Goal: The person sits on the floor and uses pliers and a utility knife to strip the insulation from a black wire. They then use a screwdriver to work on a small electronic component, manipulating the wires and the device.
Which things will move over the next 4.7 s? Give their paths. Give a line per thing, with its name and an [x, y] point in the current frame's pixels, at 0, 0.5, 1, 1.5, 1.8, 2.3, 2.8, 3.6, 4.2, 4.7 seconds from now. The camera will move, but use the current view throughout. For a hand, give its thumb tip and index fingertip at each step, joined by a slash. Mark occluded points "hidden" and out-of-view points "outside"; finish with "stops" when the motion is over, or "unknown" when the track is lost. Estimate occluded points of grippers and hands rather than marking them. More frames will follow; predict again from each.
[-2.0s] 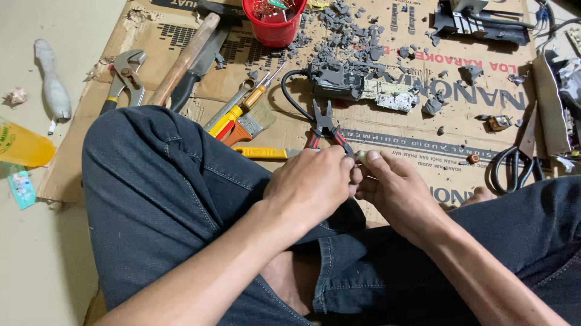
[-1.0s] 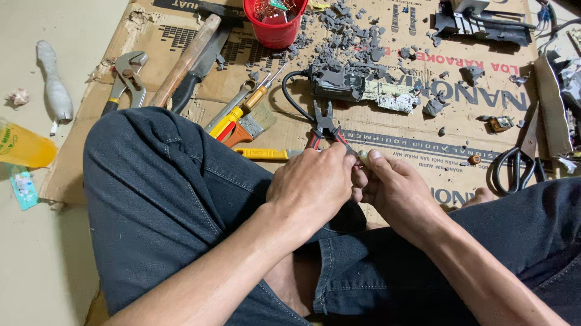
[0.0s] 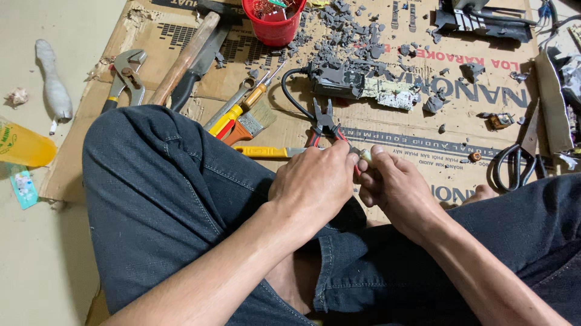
yellow utility knife: hidden [231, 219] [258, 254] [291, 170] [248, 87] [234, 71] stops
yellow-handled knife: [274, 152] [274, 152] [274, 152] [274, 152] [274, 152] [274, 152] [274, 152] [300, 134] [288, 111] [299, 114]
circuit board with black cable: [360, 86] [360, 86] [360, 86] [360, 86] [360, 86] [360, 86] [360, 86] [360, 86] [346, 79] [367, 169]
small whitish electronic component: [365, 155] [358, 164] [349, 174] [353, 170] [352, 168] [354, 165] [335, 148] [345, 126] hidden hidden
left hand: [351, 157]/[345, 165] [340, 163]/[337, 172] [335, 175]/[333, 194] [272, 120]/[282, 127] [199, 81]/[210, 81] [287, 115]/[289, 120] [326, 152]/[328, 143] [298, 156]/[291, 146] [284, 139]/[276, 128] [292, 134]/[289, 120]
right hand: [373, 145]/[360, 163] [363, 152]/[356, 178] [353, 166]/[350, 192] [355, 166]/[356, 183] [356, 169]/[346, 175] [347, 174]/[352, 171] [331, 153]/[329, 154] [334, 132]/[338, 123] [345, 103]/[359, 84] [355, 145]/[370, 132]

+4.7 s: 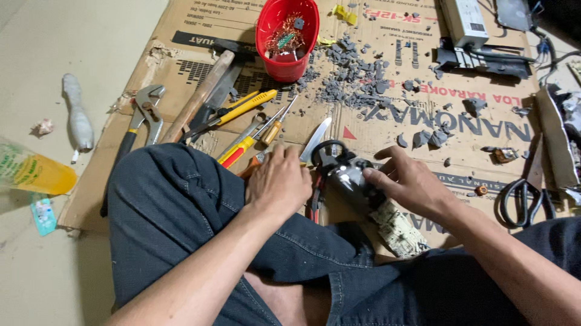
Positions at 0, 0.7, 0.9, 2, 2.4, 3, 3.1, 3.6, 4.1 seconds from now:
yellow-handled knife: [308, 152] [300, 162] [300, 162] [298, 155] [297, 156] [296, 161] stops
left hand: [301, 170]/[297, 155] [354, 217]/[365, 193] [351, 217]/[361, 192] [299, 194]/[291, 177] [300, 195]/[293, 181] [341, 218]/[358, 184] [342, 218]/[357, 186] [339, 217]/[358, 185] [345, 202]/[356, 182]
right hand: [361, 180]/[375, 166] [370, 148]/[368, 159] [384, 151]/[405, 144] [364, 156]/[366, 172] [367, 153]/[366, 170] [364, 153]/[364, 167] [361, 154]/[364, 168] [361, 154]/[362, 167] [374, 149]/[369, 158]

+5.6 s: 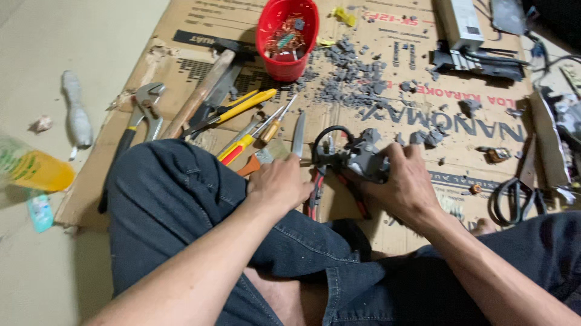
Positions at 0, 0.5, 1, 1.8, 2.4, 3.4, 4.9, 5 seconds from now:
yellow-handled knife: [297, 149] [300, 137] [305, 143] stops
circuit board with black cable: [374, 166] [373, 171] [367, 177] [367, 170] [366, 171] [354, 154] [358, 170] [363, 170]
amber-handled screwdriver: [276, 124] [276, 124] [287, 137] [354, 176] [349, 172] hidden [345, 171] [326, 165]
small whitish electronic component: hidden hidden hidden [365, 164] [360, 161] hidden [354, 160] [356, 161]
left hand: [308, 187]/[297, 172] [295, 152]/[281, 135] [271, 150]/[264, 140] [340, 190]/[336, 189] [338, 181]/[334, 184] [366, 177]/[353, 194] [339, 207]/[338, 185] [322, 179]/[325, 171]
right hand: [363, 192]/[381, 163] [368, 195]/[383, 161] [359, 191]/[370, 166] [351, 190]/[380, 175] [352, 195]/[375, 175] [359, 198]/[370, 175] [357, 190]/[373, 172] [354, 189]/[373, 172]

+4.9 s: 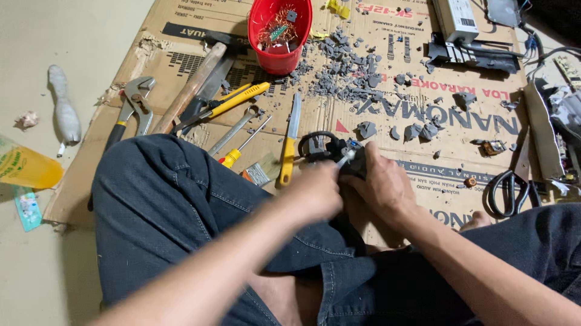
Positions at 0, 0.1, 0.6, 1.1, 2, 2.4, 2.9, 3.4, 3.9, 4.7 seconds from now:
circuit board with black cable: [354, 164] [360, 164] [367, 152] [362, 157] [360, 156] [346, 144] [354, 163] [360, 156] [365, 151] [373, 154]
amber-handled screwdriver: [340, 164] [320, 158] [316, 122] [328, 163] [344, 158] [341, 158] [339, 157] [329, 151] [328, 151] [338, 179]
left hand: [334, 201]/[333, 179] [317, 173]/[320, 165] [317, 138]/[312, 139] [319, 171]/[318, 157] [341, 158]/[342, 168] [386, 170]/[373, 166] [337, 168]/[341, 162] [328, 153]/[308, 166] [328, 149]/[310, 165] [336, 174]/[313, 197]
right hand: [353, 184]/[369, 166] [350, 184]/[368, 166] [341, 178]/[369, 163] [341, 178]/[370, 163] [345, 179]/[370, 164] [360, 188]/[370, 170] [347, 180]/[372, 165] [346, 176]/[370, 164] [351, 169]/[378, 147] [355, 188]/[358, 186]

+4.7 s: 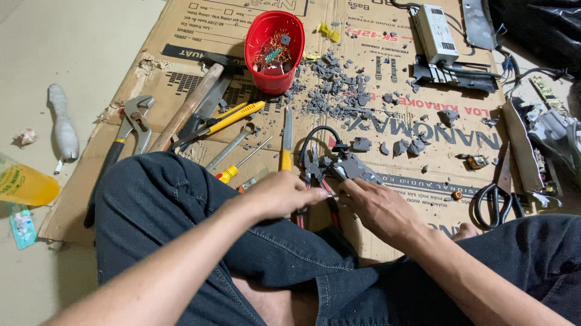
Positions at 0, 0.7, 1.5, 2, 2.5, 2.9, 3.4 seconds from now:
red and black pliers: [314, 173] [314, 173] [314, 173] [319, 171] [312, 169] [340, 203] [346, 203]
amber-handled screwdriver: [329, 195] [322, 181] [343, 200] [368, 200] [388, 156] [363, 185] [361, 192]
small whitish electronic component: [347, 166] [348, 168] [356, 163] [361, 160] [382, 132] [359, 164] [356, 176]
left hand: [327, 190]/[305, 212] [324, 175]/[321, 201] [346, 212]/[332, 221] [328, 198]/[308, 189] [322, 198]/[306, 186] [345, 225]/[341, 222] [349, 236]/[339, 223]
right hand: [346, 202]/[349, 201] [353, 184]/[353, 181] [346, 174]/[332, 186] [361, 180]/[351, 190] [381, 167]/[378, 175] [363, 189]/[348, 194] [365, 200]/[355, 209]

